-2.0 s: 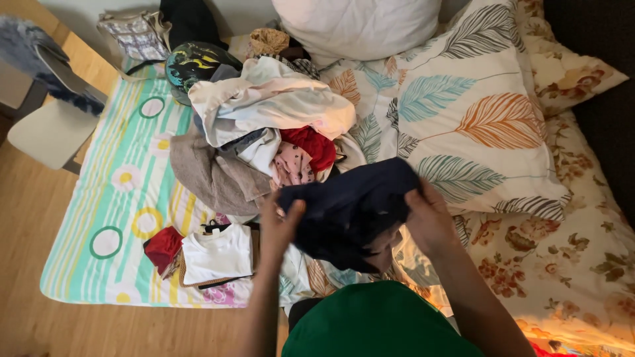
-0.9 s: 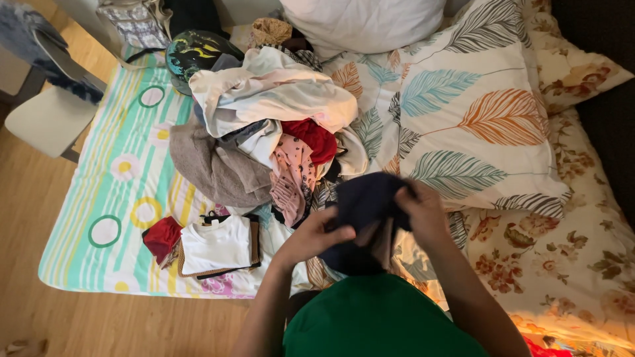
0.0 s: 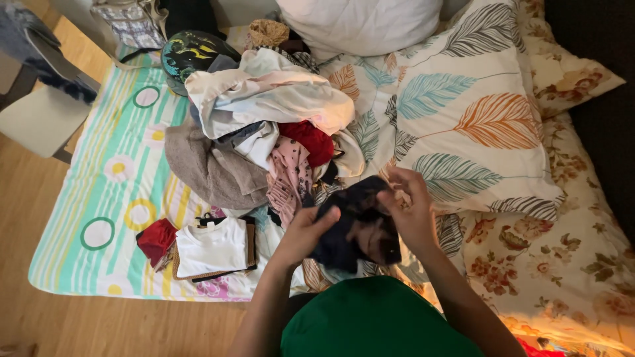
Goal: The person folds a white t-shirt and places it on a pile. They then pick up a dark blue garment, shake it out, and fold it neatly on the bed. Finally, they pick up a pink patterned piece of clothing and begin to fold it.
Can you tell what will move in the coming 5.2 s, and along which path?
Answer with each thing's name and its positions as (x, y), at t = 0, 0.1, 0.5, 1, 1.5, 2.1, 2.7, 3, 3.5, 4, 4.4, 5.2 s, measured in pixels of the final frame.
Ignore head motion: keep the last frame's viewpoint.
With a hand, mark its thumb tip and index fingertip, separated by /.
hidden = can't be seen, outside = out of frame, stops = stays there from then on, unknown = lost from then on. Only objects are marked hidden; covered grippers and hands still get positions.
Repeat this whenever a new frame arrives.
dark navy garment: (355, 224) (343, 224) (347, 210) (356, 224) (351, 219) (347, 222) (344, 245) (331, 263) (332, 264) (332, 264) (332, 264) (320, 200)
bunch of pink patterned and black clothes: (290, 178) (290, 178) (290, 178) (290, 178) (290, 178) (290, 178) (290, 178) (290, 178) (288, 167) (300, 135) (277, 113) (280, 112)
left hand: (339, 217)/(341, 227) (334, 202)/(339, 219) (351, 234)/(338, 186) (317, 207)/(321, 210) (338, 219)/(319, 189) (332, 210)/(333, 195) (348, 247)/(341, 232) (317, 261)/(309, 259) (294, 217)/(268, 212) (308, 152)/(307, 158) (304, 148)/(304, 143) (303, 205)/(300, 194)
right hand: (382, 193)/(387, 175) (365, 216)/(373, 190) (386, 202)/(377, 198) (383, 212)/(384, 195) (374, 213)/(371, 208) (349, 239)/(349, 217) (352, 244)/(350, 224) (338, 258)/(334, 254) (310, 213)/(316, 203) (322, 129)/(320, 129) (327, 203)/(334, 204) (368, 207)/(372, 184)

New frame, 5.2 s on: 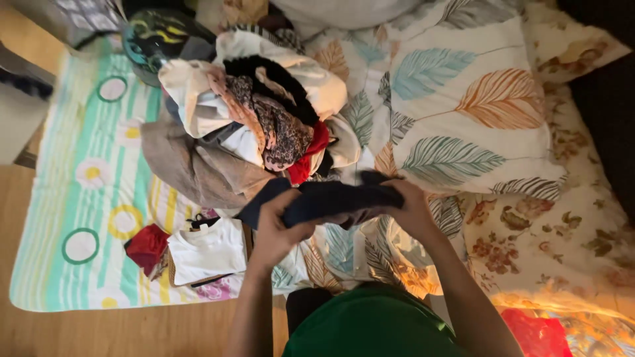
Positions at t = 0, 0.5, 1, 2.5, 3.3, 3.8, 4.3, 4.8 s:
dark navy garment: (327, 201) (362, 235) (392, 281) (373, 217) (359, 236) (362, 210) (396, 213) (365, 212)
left hand: (318, 222)/(313, 209) (342, 234)/(335, 202) (381, 249)/(375, 217) (342, 224)/(340, 204) (364, 215)/(359, 207) (376, 227)/(348, 191) (345, 208)/(347, 206) (320, 208)/(325, 190)
right hand: (381, 209)/(384, 185) (382, 245)/(373, 190) (379, 213)/(379, 217) (448, 201)/(429, 189) (372, 231)/(368, 227) (392, 199)/(374, 200) (445, 176)/(406, 173) (408, 192)/(390, 190)

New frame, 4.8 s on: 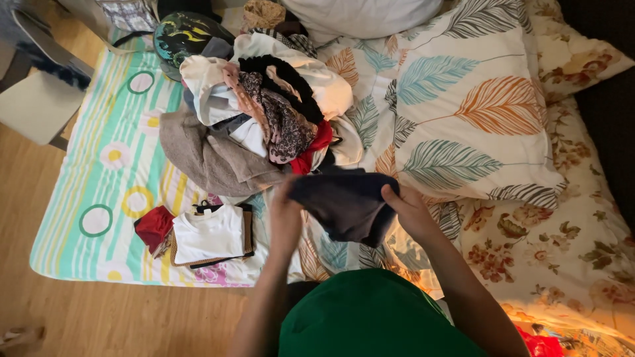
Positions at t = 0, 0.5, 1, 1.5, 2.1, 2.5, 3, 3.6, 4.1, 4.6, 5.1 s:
dark navy garment: (345, 204) (315, 217) (326, 221) (364, 210) (357, 206) (358, 198) (338, 219) (338, 212) (350, 218) (332, 235) (345, 234)
left hand: (304, 198)/(310, 182) (287, 189)/(292, 180) (290, 187)/(273, 164) (336, 200)/(345, 196) (350, 205)/(316, 179) (318, 201)/(315, 188) (328, 192)/(334, 183) (307, 188)/(295, 181) (339, 203)/(329, 196) (346, 224)/(337, 210) (353, 224)/(342, 196)
right hand: (386, 187)/(372, 187) (366, 201)/(358, 195) (343, 208)/(339, 206) (358, 219)/(362, 186) (372, 181)/(360, 184) (403, 167)/(390, 165) (356, 217)/(355, 195) (376, 182)/(363, 178) (381, 195)/(381, 198) (369, 201)/(366, 205) (363, 206)/(365, 211)

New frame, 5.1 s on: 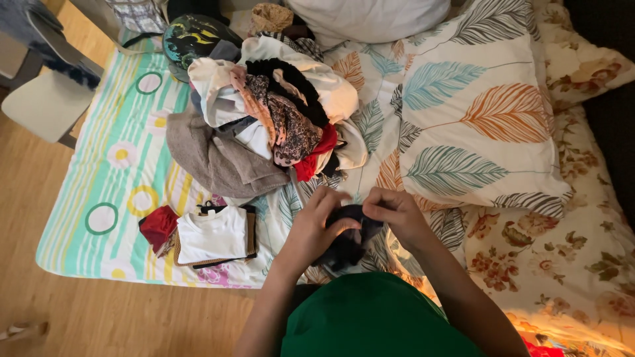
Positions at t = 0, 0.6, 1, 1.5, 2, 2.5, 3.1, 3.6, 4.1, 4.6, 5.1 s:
dark navy garment: (349, 236) (348, 239) (351, 234) (355, 216) (353, 226) (338, 226) (324, 215) (377, 208) (358, 202) (382, 215) (367, 197)
left hand: (358, 226)/(347, 198) (353, 228)/(346, 217) (356, 228)/(352, 215) (353, 220)/(337, 199) (354, 203)/(352, 202) (324, 202)/(333, 211) (234, 180)/(250, 179) (348, 220)/(342, 201) (299, 189)/(288, 187) (373, 254)/(361, 242) (376, 228)/(378, 234)
right hand: (367, 209)/(369, 213) (364, 215)/(359, 217) (373, 201)/(370, 203) (387, 189)/(379, 190) (364, 213)/(367, 203) (351, 239)/(347, 201) (389, 199)/(377, 191) (408, 193)/(390, 174) (420, 177)/(409, 170) (391, 196)/(382, 194) (403, 193)/(393, 200)

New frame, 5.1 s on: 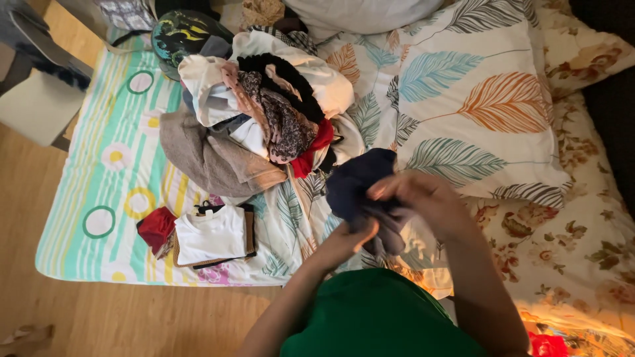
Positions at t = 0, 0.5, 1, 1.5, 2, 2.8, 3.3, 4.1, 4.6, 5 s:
dark navy garment: (365, 193) (339, 210) (343, 218) (333, 203) (354, 203) (359, 209) (353, 226) (337, 208) (347, 230) (358, 220)
left hand: (375, 224)/(377, 230) (321, 207)/(329, 189) (312, 189)/(336, 192) (305, 190)/(333, 185) (334, 196)/(343, 188) (360, 215)/(347, 192) (339, 196)/(346, 201) (320, 190)/(326, 198) (330, 195)/(336, 210) (349, 218)/(344, 188)
right hand: (401, 189)/(391, 196) (391, 210)/(391, 211) (385, 200)/(382, 202) (360, 221)/(365, 204) (360, 227)/(362, 193) (376, 193)/(373, 186) (371, 196)/(381, 180) (349, 233)/(344, 226) (359, 226)/(367, 214) (384, 200)/(385, 198)

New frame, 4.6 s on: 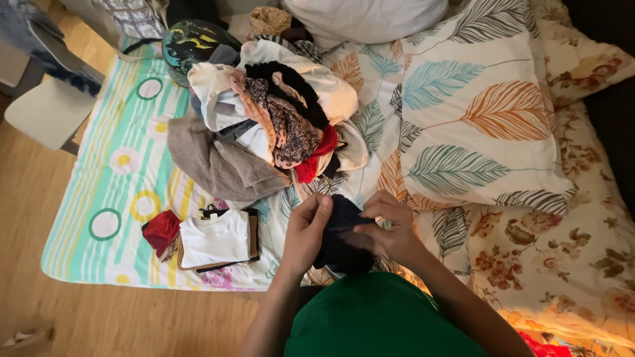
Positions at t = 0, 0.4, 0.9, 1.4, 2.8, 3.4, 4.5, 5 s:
dark navy garment: (345, 234) (356, 224) (355, 219) (330, 210) (321, 212) (360, 215) (317, 232) (345, 217)
left hand: (328, 200)/(334, 214) (346, 223)/(342, 193) (331, 206)/(328, 202) (314, 199)/(308, 190) (297, 183)/(301, 187) (360, 238)/(325, 191) (324, 206)/(328, 212) (335, 210)/(330, 188)
right hand: (356, 231)/(364, 219) (381, 205)/(382, 203) (400, 190)/(403, 192) (358, 215)/(359, 211) (330, 243)/(341, 207) (373, 182)/(364, 178) (329, 230)/(326, 208) (362, 205)/(350, 192)

